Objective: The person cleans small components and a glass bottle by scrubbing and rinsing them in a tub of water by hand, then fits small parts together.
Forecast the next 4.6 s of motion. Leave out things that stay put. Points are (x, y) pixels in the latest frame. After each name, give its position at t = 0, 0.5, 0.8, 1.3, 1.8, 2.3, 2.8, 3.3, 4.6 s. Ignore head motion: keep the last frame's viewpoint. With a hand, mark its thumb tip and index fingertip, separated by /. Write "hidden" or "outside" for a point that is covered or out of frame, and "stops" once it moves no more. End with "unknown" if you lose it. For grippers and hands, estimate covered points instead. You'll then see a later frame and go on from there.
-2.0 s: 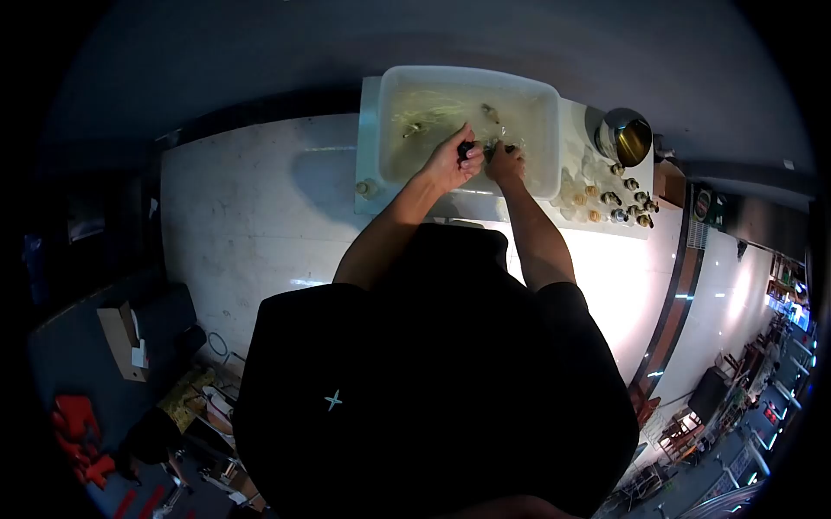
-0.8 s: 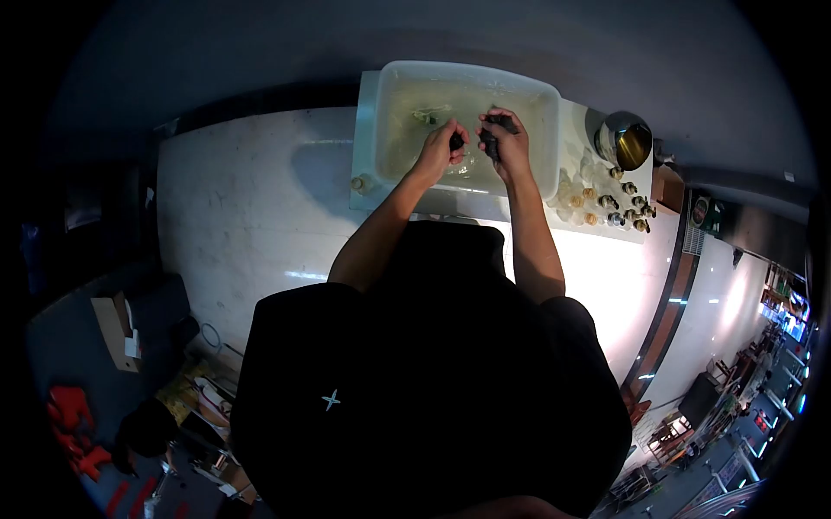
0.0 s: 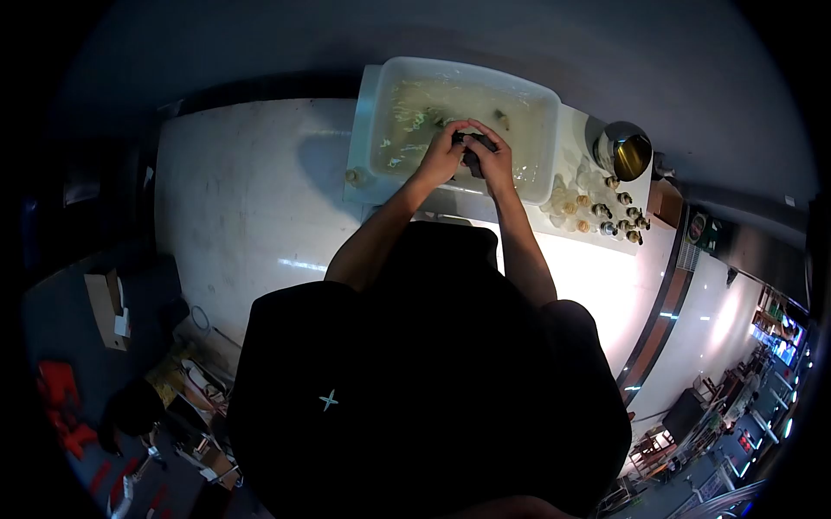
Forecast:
dark cleaning cloth: (476, 153) (481, 155) (500, 144) (489, 137) (487, 132) (492, 131) (495, 130) (498, 140) (460, 136)
small black pump head: (458, 138) (471, 137) (474, 139) (475, 149) (471, 137) (471, 135) (474, 135) (478, 131) hidden
left hand: (461, 144)/(467, 125) (476, 147)/(483, 127) (474, 146)/(479, 130) (480, 155)/(480, 141) (472, 142)/(470, 134) (476, 136)/(477, 129) (480, 138)/(481, 128) (483, 140)/(473, 122) (444, 120)/(457, 136)
right hand: (468, 139)/(468, 128) (485, 139)/(481, 132) (491, 140)/(502, 125) (489, 117)/(491, 118) (494, 114)/(488, 107) (487, 113)/(486, 127) (495, 115)/(494, 126) (511, 122)/(505, 128) (457, 139)/(459, 116)

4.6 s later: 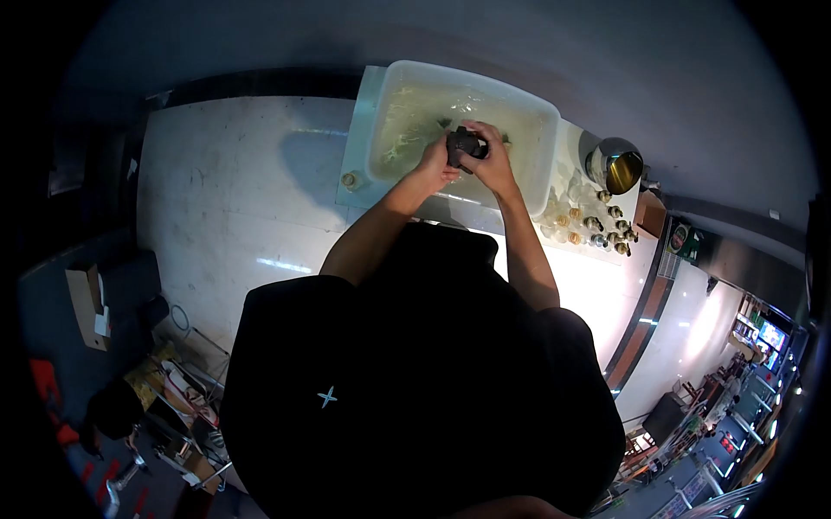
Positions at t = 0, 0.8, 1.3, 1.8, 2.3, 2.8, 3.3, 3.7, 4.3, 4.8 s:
dark cleaning cloth: (466, 147) (465, 159) (479, 148) (487, 160) (475, 147) (479, 151) (468, 176) (467, 164) (494, 165) (538, 162)
small black pump head: hidden hidden hidden hidden hidden hidden (469, 147) (458, 145) (441, 143) (409, 139)
left hand: (449, 129)/(461, 146) (455, 133)/(451, 158) (469, 132)/(472, 153) (481, 149)/(469, 148) (467, 134)/(463, 154) (463, 134)/(464, 153) (467, 156)/(459, 150) (453, 138)/(455, 148) (436, 127)/(444, 141) (422, 137)/(419, 133)
right hand: (462, 150)/(466, 127) (468, 151)/(467, 134) (481, 140)/(480, 140) (485, 137)/(478, 145) (475, 139)/(478, 131) (483, 135)/(483, 128) (472, 151)/(465, 153) (472, 147)/(473, 143) (502, 151)/(491, 147) (554, 151)/(556, 156)

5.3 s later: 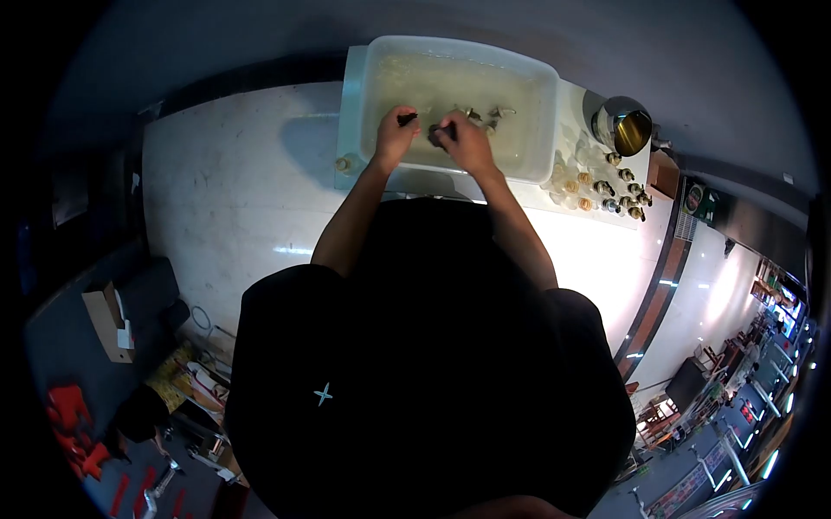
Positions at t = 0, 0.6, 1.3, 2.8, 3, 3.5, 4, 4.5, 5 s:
dark cleaning cloth: (441, 134) (407, 141) (407, 141) (407, 141) (407, 141) (407, 141) (401, 151) (448, 163) (504, 177)
small black pump head: (406, 119) (402, 118) (401, 117) (412, 124) (423, 119) (420, 132) stops
small gold and white cap: hidden hidden hidden (444, 135) (452, 127) (425, 120) (396, 114) (397, 111) (389, 107)
left hand: (417, 120)/(414, 113) (417, 117)/(414, 111) (416, 118)/(413, 112) (418, 120)/(420, 117) (426, 114)/(432, 110) (430, 124)/(431, 115) (411, 117)/(404, 107) (409, 117)/(400, 108) (400, 110)/(394, 105)
right hand: (438, 135)/(446, 127) (510, 113)/(496, 115) (492, 122)/(475, 114) (446, 130)/(445, 126) (458, 121)/(452, 119) (439, 117)/(432, 119) (420, 161)/(430, 150) (457, 155)/(457, 148) (470, 164)/(475, 157)

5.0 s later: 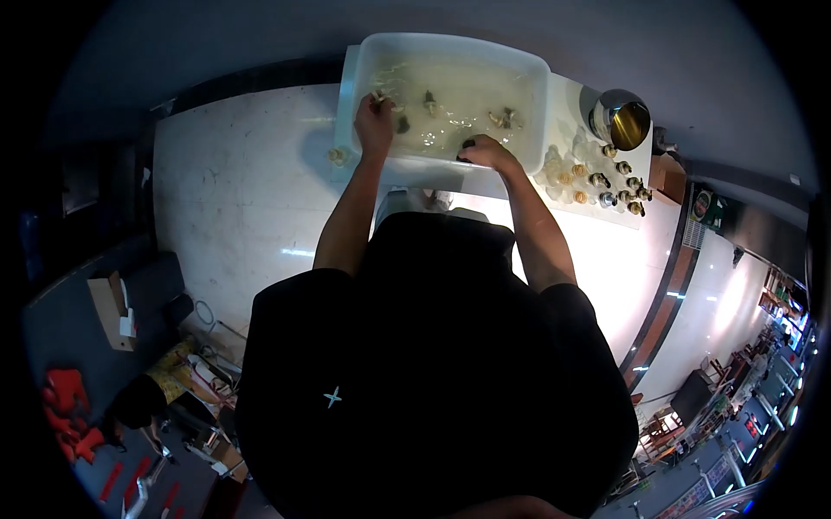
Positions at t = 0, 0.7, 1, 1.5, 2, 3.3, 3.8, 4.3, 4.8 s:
dark cleaning cloth: (469, 147) (472, 136) (445, 127) (426, 113) (429, 114) (346, 106) (384, 99) (354, 100) (366, 106)
small gold and white cap: (379, 99) (396, 102) (402, 108) (405, 111) (400, 109) (415, 127) (417, 110) (413, 114) (418, 100)
left hand: (389, 101)/(384, 97) (404, 109)/(397, 102) (409, 115)/(406, 103) (406, 118)/(405, 93) (404, 113)/(395, 103) (416, 130)/(415, 132) (415, 117)/(415, 119) (416, 118)/(411, 133) (413, 92)/(408, 111)
right hand: (459, 154)/(466, 149) (473, 144)/(475, 139) (464, 118)/(467, 120) (461, 107)/(464, 111) (462, 114)/(464, 113) (418, 75)/(418, 95) (442, 90)/(443, 91) (423, 99)/(422, 90) (429, 100)/(424, 94)

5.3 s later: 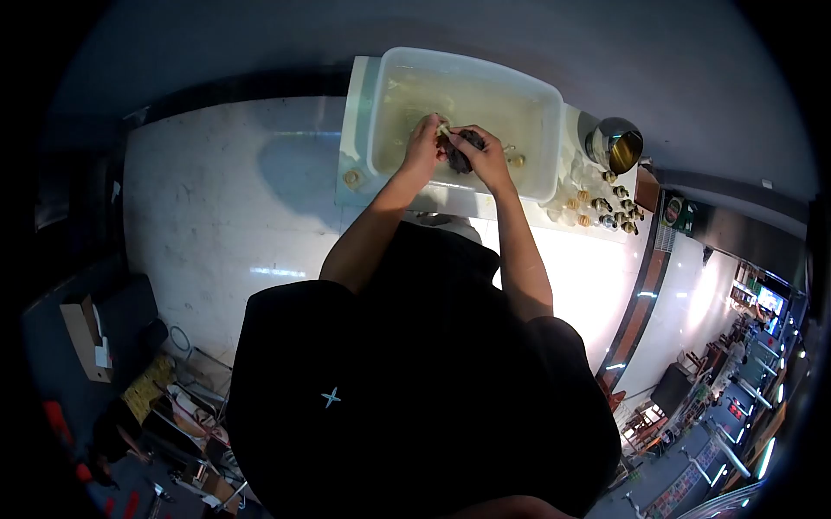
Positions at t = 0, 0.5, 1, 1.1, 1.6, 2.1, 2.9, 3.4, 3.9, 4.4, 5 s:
dark cleaning cloth: (465, 149) (460, 128) (444, 123) (442, 127) (476, 140) (464, 143) (460, 154) (453, 163) (464, 155) (455, 158) (470, 165)
small gold and white cap: (443, 131) (437, 137) (439, 142) (440, 145) (437, 138) (450, 131) (461, 127) hidden hidden hidden hidden
left hand: (434, 116)/(444, 125) (424, 112)/(441, 136) (429, 117)/(439, 145) (430, 122)/(438, 146) (432, 116)/(443, 134) (444, 125)/(452, 120) (453, 131)/(457, 126) (451, 135)/(456, 123) (449, 134)/(452, 123) (458, 132)/(458, 127) (470, 141)/(470, 139)
right hand: (457, 137)/(456, 136) (466, 135)/(476, 121) (454, 140)/(457, 135) (455, 140)/(457, 132) (501, 136)/(491, 131) (457, 142)/(464, 129) (466, 135)/(465, 124) (458, 142)/(467, 130) (487, 142)/(487, 140) (466, 140)/(468, 131) (478, 144)/(471, 140)

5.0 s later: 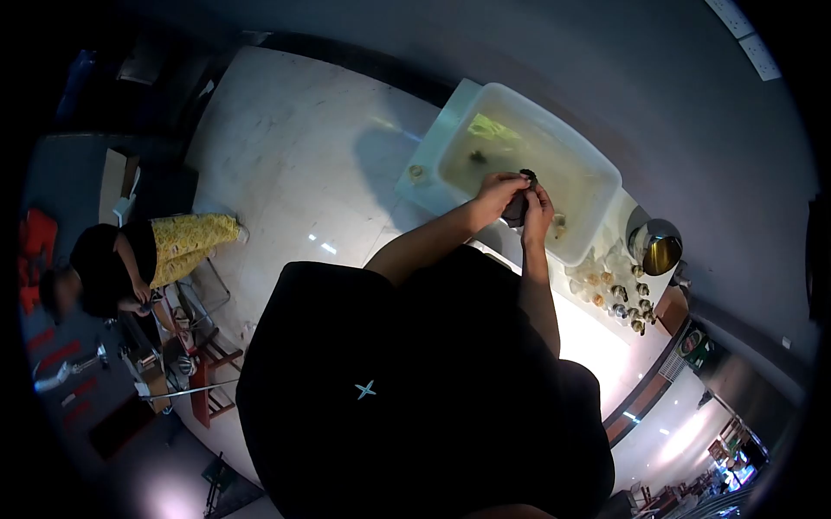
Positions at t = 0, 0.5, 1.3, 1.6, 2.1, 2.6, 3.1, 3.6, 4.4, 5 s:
right hand: (532, 188)/(528, 184) (535, 197)/(533, 198) (533, 198)/(528, 200) (530, 198)/(526, 202) (533, 196)/(527, 202) (550, 199)/(549, 192) (530, 191)/(535, 178) (530, 194)/(530, 193) stops

